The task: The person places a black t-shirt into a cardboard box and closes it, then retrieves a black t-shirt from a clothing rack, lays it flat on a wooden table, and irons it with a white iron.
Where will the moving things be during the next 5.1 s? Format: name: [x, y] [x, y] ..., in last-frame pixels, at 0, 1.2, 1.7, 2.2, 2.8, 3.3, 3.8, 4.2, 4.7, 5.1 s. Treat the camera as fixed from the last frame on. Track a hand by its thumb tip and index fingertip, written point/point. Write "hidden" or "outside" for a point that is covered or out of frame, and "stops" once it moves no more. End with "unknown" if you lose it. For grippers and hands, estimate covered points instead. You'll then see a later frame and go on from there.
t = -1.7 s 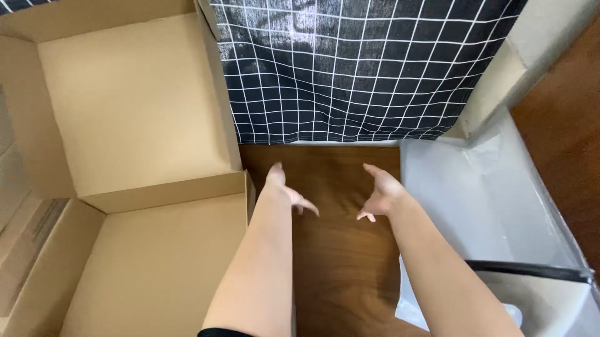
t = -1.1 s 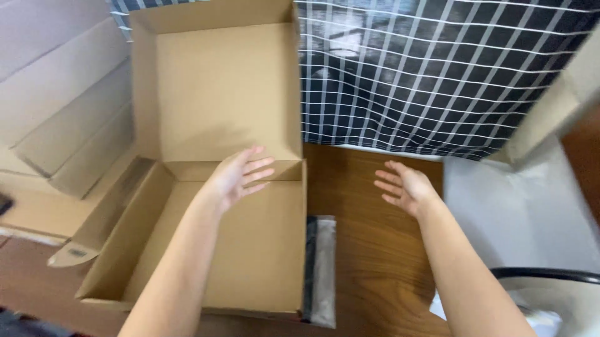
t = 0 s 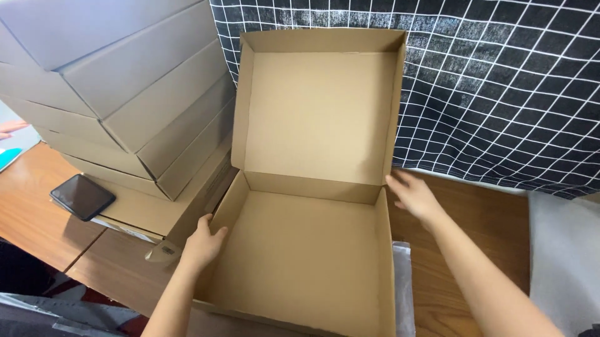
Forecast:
open-lid cardboard mailer box: [311, 192] [304, 209] [292, 208] [291, 205] [291, 205] [291, 205] [291, 205] [291, 205] [291, 204] [323, 193]
bagged black STAY t-shirt: [403, 288] [442, 294] [471, 291] [475, 292] [489, 274] [330, 235] [242, 256] [247, 232] stops
left hand: [226, 230]/[210, 219] [381, 287]/[384, 261] [393, 284]/[394, 257] [395, 258]/[383, 250] [423, 240]/[410, 244] [250, 189]/[265, 186] [222, 222]/[229, 222] [206, 212]/[217, 203] [205, 233]/[213, 218] [242, 219]/[245, 207]
right hand: [382, 172]/[397, 175] [483, 275]/[482, 278] [550, 270]/[551, 286] [534, 270]/[537, 272] [553, 259]/[556, 260] [434, 228]/[435, 232] [344, 267]/[345, 272] [372, 211]/[386, 204] [388, 166]/[388, 184] [414, 197]/[419, 211]

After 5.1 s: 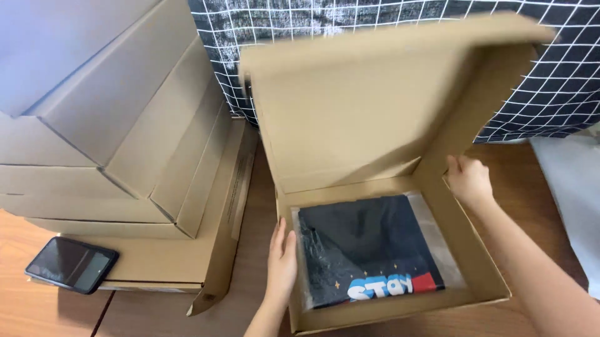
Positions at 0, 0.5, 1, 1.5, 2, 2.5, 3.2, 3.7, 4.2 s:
open-lid cardboard mailer box: [366, 183] [395, 191] [396, 195] [374, 200] [358, 197] [361, 205] [371, 154] [365, 150] [363, 150]
left hand: [291, 232]/[283, 218] [319, 239]/[228, 161] [312, 179]/[311, 139] [293, 164]/[305, 162] [278, 205]/[271, 195] [284, 228]/[276, 231] [231, 181]/[251, 175] [237, 190]/[221, 170] [236, 193]/[212, 169]
right hand: [453, 165]/[461, 178] [458, 159]/[470, 168] outside/[587, 62] [583, 118]/[542, 114] [471, 172]/[459, 178] [461, 190]/[445, 206] [516, 150]/[488, 161] [478, 156]/[478, 154] [479, 159]/[482, 133]

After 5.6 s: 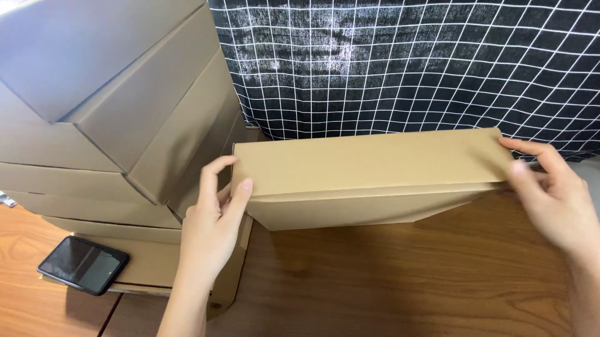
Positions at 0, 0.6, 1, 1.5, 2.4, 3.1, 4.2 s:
open-lid cardboard mailer box: [370, 178] [366, 205] [351, 217] [353, 227] outside outside outside
left hand: [247, 183]/[239, 162] [255, 217]/[242, 200] [270, 262]/[261, 254] [266, 269]/[258, 265] outside outside outside
right hand: [513, 166]/[501, 146] [480, 209]/[481, 187] [439, 245]/[436, 237] [441, 271]/[446, 265] outside outside outside

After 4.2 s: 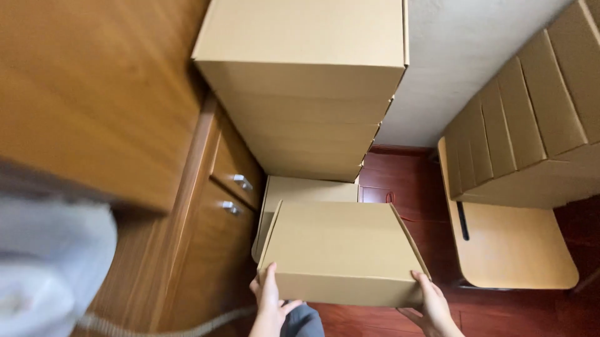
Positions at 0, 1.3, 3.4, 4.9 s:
open-lid cardboard mailer box: [339, 251] [305, 213] hidden hidden
left hand: [273, 263]/[263, 274] [271, 233]/[271, 230] unknown
right hand: [413, 271]/[413, 276] [358, 220]/[356, 223] unknown

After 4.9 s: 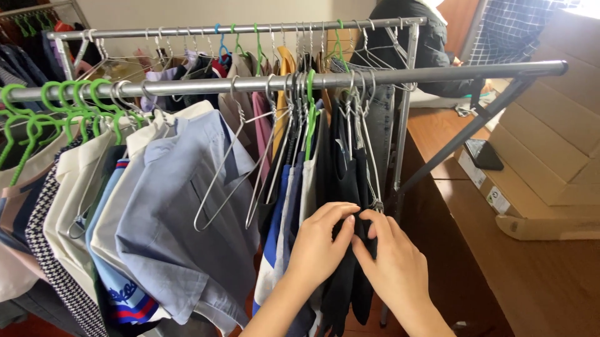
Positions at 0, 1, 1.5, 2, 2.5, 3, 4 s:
black LAAS t-shirt: [352, 234] [364, 237] [367, 242] [373, 250] [378, 245] [378, 257] [379, 264]
left hand: [349, 219]/[358, 208] [362, 219]/[366, 198] [372, 203]/[370, 174] [371, 204]/[374, 184] [370, 178]/[362, 162] [397, 184]/[374, 166] [410, 194]/[374, 168]
right hand: [353, 240]/[362, 218] [373, 236]/[379, 245] [381, 239]/[377, 245] [384, 240]/[404, 242] [407, 249]/[407, 248] [387, 237]/[386, 234] [397, 236]/[400, 240]

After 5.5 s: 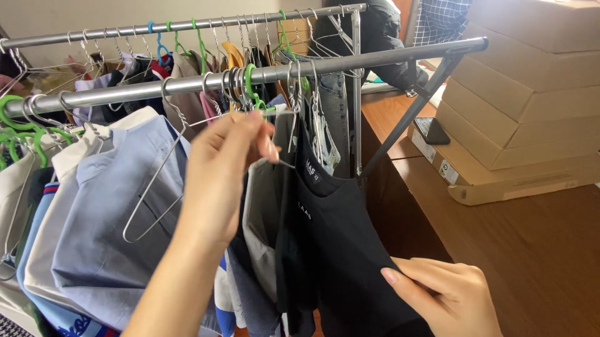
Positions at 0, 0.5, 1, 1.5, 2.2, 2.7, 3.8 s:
black LAAS t-shirt: [349, 257] [356, 286] [409, 319] [486, 330] outside outside outside
silver wire hanger: [286, 139] [284, 102] [297, 137] [307, 165] stops
left hand: [258, 115]/[267, 145] [263, 11]/[271, 30] [323, 139]/[335, 158] [365, 291]/[373, 269] [436, 293]/[457, 282] outside [405, 234]/[406, 233]
right hand: [387, 274]/[383, 274] [379, 266]/[372, 263] [426, 269]/[417, 264] [576, 289]/[565, 269] outside outside outside

